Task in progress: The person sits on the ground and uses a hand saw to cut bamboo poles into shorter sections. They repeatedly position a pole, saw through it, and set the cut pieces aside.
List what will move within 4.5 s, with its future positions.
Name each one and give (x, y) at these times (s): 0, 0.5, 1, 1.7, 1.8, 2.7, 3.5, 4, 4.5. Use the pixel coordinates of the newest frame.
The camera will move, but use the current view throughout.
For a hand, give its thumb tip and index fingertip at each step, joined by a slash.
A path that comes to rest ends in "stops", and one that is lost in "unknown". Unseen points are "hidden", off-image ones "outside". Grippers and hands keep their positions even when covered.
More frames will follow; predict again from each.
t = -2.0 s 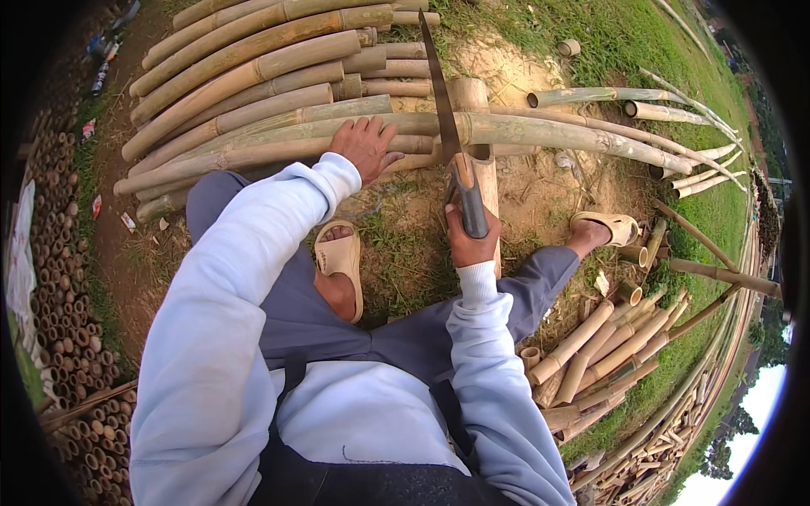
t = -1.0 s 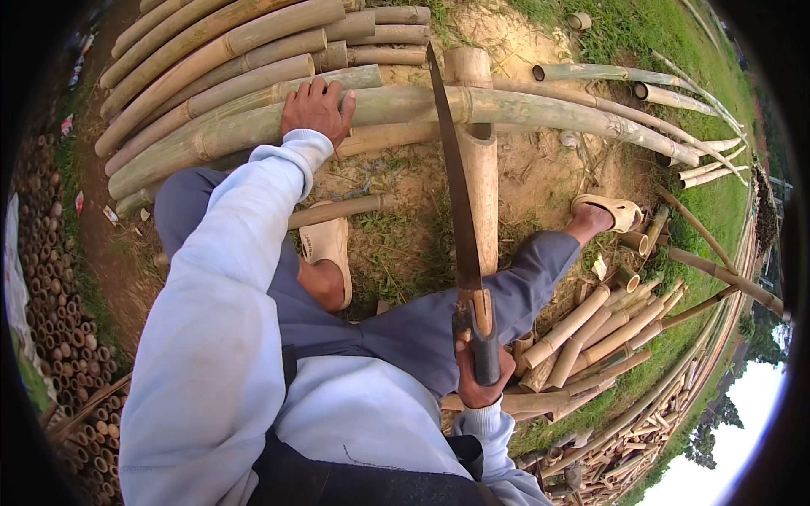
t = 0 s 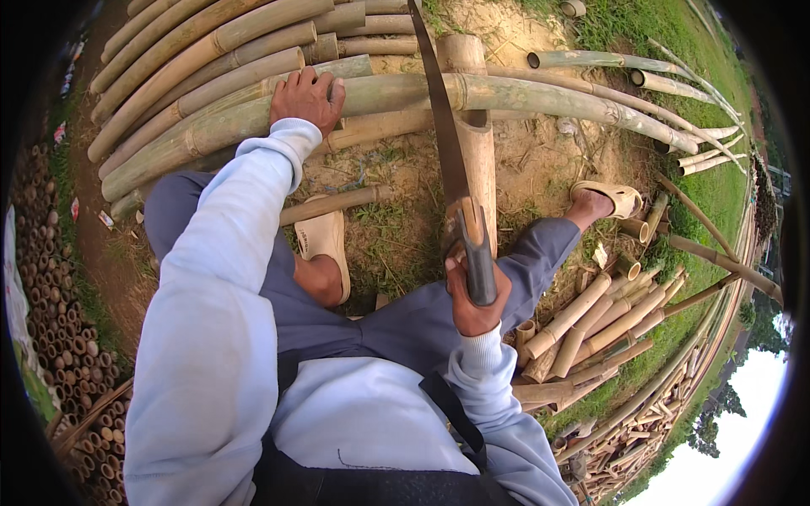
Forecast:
hand saw: (454, 177) (452, 129) (453, 132) (456, 172) (462, 231) (452, 117) (446, 136) stops
long green bamboo pole: (461, 91) (466, 93) (469, 97) (463, 93) (459, 97) (467, 95) (463, 96) (465, 103) (426, 108)
thick pale green bamboo section: (251, 92) (251, 92) (251, 92) (251, 92) (251, 92) (251, 92) (251, 92) (251, 92) (217, 116)
left hand: (338, 84)/(326, 81) (345, 79)/(333, 78) (345, 84)/(334, 80) (339, 84)/(328, 83) (339, 83)/(327, 83) (348, 81)/(336, 80) (339, 85)/(327, 87) (351, 96)/(335, 87) (389, 85)/(387, 79)
right hand: (447, 265)/(454, 260) (441, 208)/(448, 209) (439, 206)/(446, 207) (446, 256)/(452, 247) (454, 336)/(460, 322) (439, 187)/(446, 183) (433, 212)/(444, 208) (435, 223)/(441, 221) (442, 230)/(450, 229)

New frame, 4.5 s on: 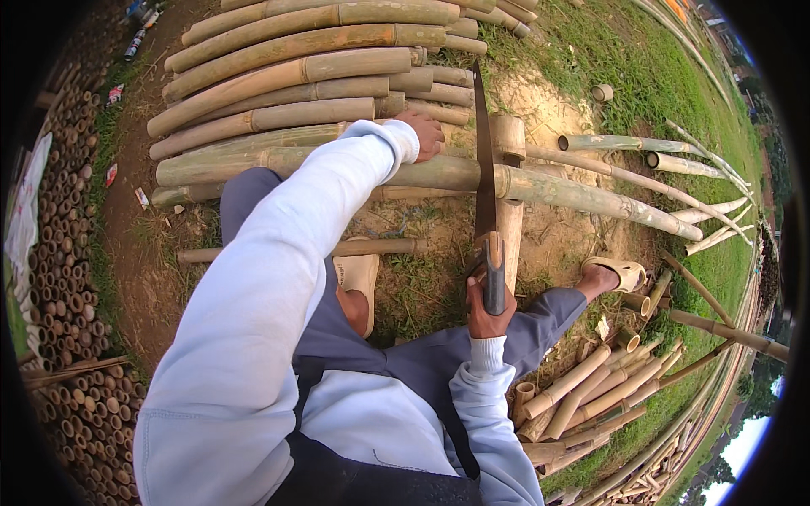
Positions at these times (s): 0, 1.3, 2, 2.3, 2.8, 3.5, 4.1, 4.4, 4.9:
hand saw: (486, 202) (468, 136) (468, 136) (468, 136) (468, 136) (468, 136) (468, 136) (468, 136) (481, 211)
thick pale green bamboo section: (285, 138) (202, 126) (183, 140) (190, 133) (209, 88) outside stops
left hand: (441, 148)/(438, 142) (288, 110)/(291, 84) (294, 120)/(283, 64) (242, 134)/(208, 126) (201, 108)/(233, 96) (258, 176)/(247, 153) (356, 188)/(349, 158) (318, 121)/(310, 113) (333, 144)/(314, 149)
right hand: (470, 281)/(476, 282) (506, 312)/(555, 291) (270, 94)/(298, 77) (269, 93)/(292, 75) (366, 98)/(384, 50) outside/(467, 3) (552, 116)/(565, 96) (525, 255)/(537, 244) (457, 290)/(464, 287)

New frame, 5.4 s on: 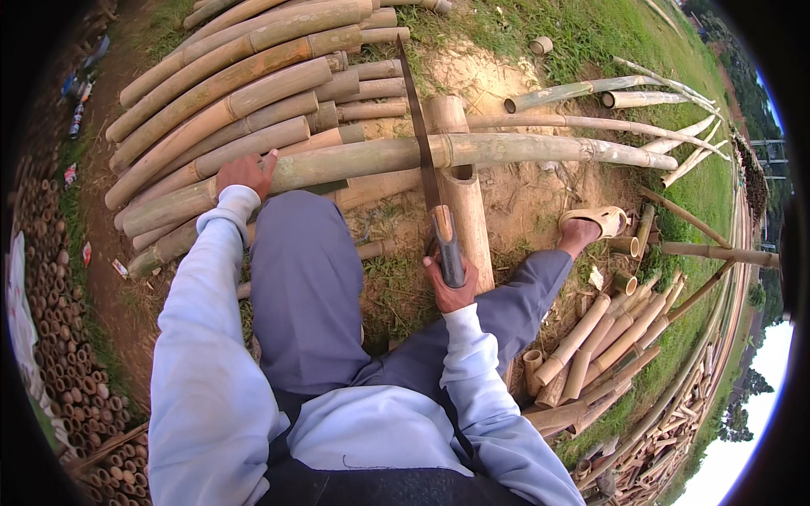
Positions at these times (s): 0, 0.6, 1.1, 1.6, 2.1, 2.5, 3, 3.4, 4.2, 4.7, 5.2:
hand saw: (430, 183) (424, 171) (429, 184) (421, 181) (429, 179) (425, 174) (427, 163) (426, 169) (429, 182) (443, 257) (450, 256)
dark green bamboo section: (184, 239) (184, 239) (184, 239) (184, 239) (184, 239) (184, 239) (184, 239) (244, 200) (312, 245) stops
left hand: (275, 152)/(254, 168) (270, 146)/(251, 161) (276, 146)/(254, 158) (354, 134)/(325, 151) (369, 135)/(331, 153) (367, 141)/(333, 151) (367, 165)/(357, 142) (345, 203)/(342, 200) (343, 147)/(322, 155) stops
right hand: (427, 262)/(434, 260) (418, 242)/(425, 244) (421, 258)/(425, 255) (414, 254)/(422, 253) (419, 250)/(425, 247) (419, 246)/(429, 244) (428, 231)/(434, 231) (428, 237)/(433, 239) (429, 256)/(435, 259) (445, 351)/(451, 345) (455, 351)/(459, 346)

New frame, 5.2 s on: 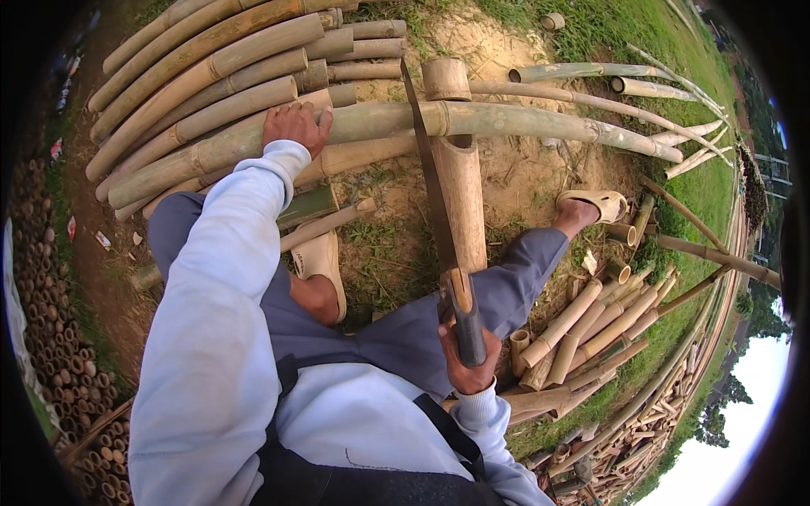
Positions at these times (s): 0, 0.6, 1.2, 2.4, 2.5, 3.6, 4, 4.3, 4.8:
hand saw: (443, 234) (434, 236) (435, 240) (440, 264) (441, 261) (442, 265) (428, 202) (435, 223) (427, 222)
right hand: (441, 334)/(446, 329) (432, 329)/(441, 325) (435, 332)/(442, 331) (436, 341)/(442, 329) (437, 337)/(442, 325) (437, 347)/(444, 340) (427, 292)/(435, 281) (440, 300)/(446, 294) (425, 301)/(432, 289)

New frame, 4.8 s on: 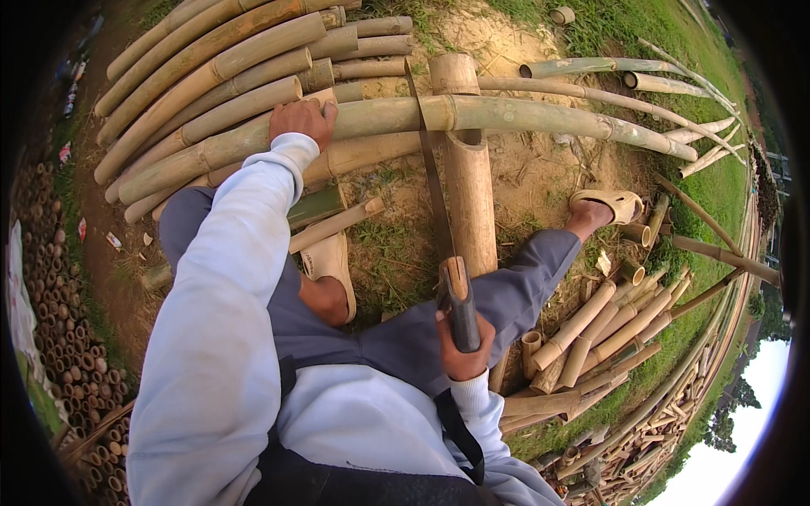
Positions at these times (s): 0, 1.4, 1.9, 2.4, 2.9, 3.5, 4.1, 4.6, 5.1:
hand saw: (440, 221) (437, 180) (436, 136) (439, 126) (441, 130) (435, 121) (434, 130) (440, 122) (438, 134)
long green bamboo pole: (449, 113) (455, 110) (459, 109) (463, 111) (466, 112) (460, 110) (460, 111) (468, 111) (466, 114)
left hand: (332, 104)/(314, 117) (334, 101)/(317, 113) (337, 96)/(319, 108) (341, 99)/(324, 111) (342, 96)/(326, 104) (339, 98)/(322, 108) stops
right hand: (436, 304)/(443, 291) (432, 270)/(440, 266) (425, 218)/(437, 222) (430, 210)/(440, 213) (431, 208)/(440, 209) (422, 195)/(434, 198) (425, 213)/(436, 212) (434, 206)/(443, 209) (430, 217)/(439, 216)

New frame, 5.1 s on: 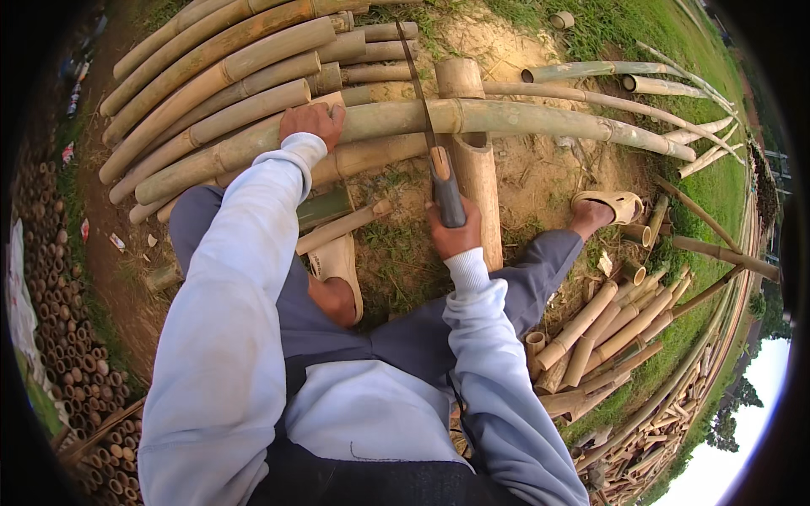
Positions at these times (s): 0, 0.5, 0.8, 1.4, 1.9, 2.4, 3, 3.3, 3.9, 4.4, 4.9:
hand saw: (430, 135) (428, 152) (423, 146) (454, 149) (492, 201) (452, 211) (435, 205) (448, 239) (554, 354) (527, 330) hidden
long green bamboo pole: (456, 115) (454, 124) (449, 118) (558, 133) stops
thick green bamboo offcut: hidden hidden hidden (272, 146) (336, 156) (286, 178) (287, 183) (278, 183) (327, 195) (327, 195) (252, 219)
left hand: (334, 109)/(319, 122) (350, 136)/(325, 123) (357, 156)/(336, 119) (349, 157)/(337, 118) (370, 164)/(354, 127) (371, 172)/(361, 142) (371, 176)/(363, 149) (362, 182)/(357, 153) (371, 154)/(357, 112) (184, 185)/(177, 183) (183, 259)/(183, 271)
right hand: (427, 215)/(436, 215) (425, 222)/(433, 215) (420, 220)/(430, 218) (451, 230)/(459, 227) (484, 298)/(489, 299) (459, 294)/(467, 283) (441, 279)/(450, 277) (457, 326)/(467, 319) (529, 361)/(546, 357) (497, 362)/(507, 354) (415, 177)/(447, 164)

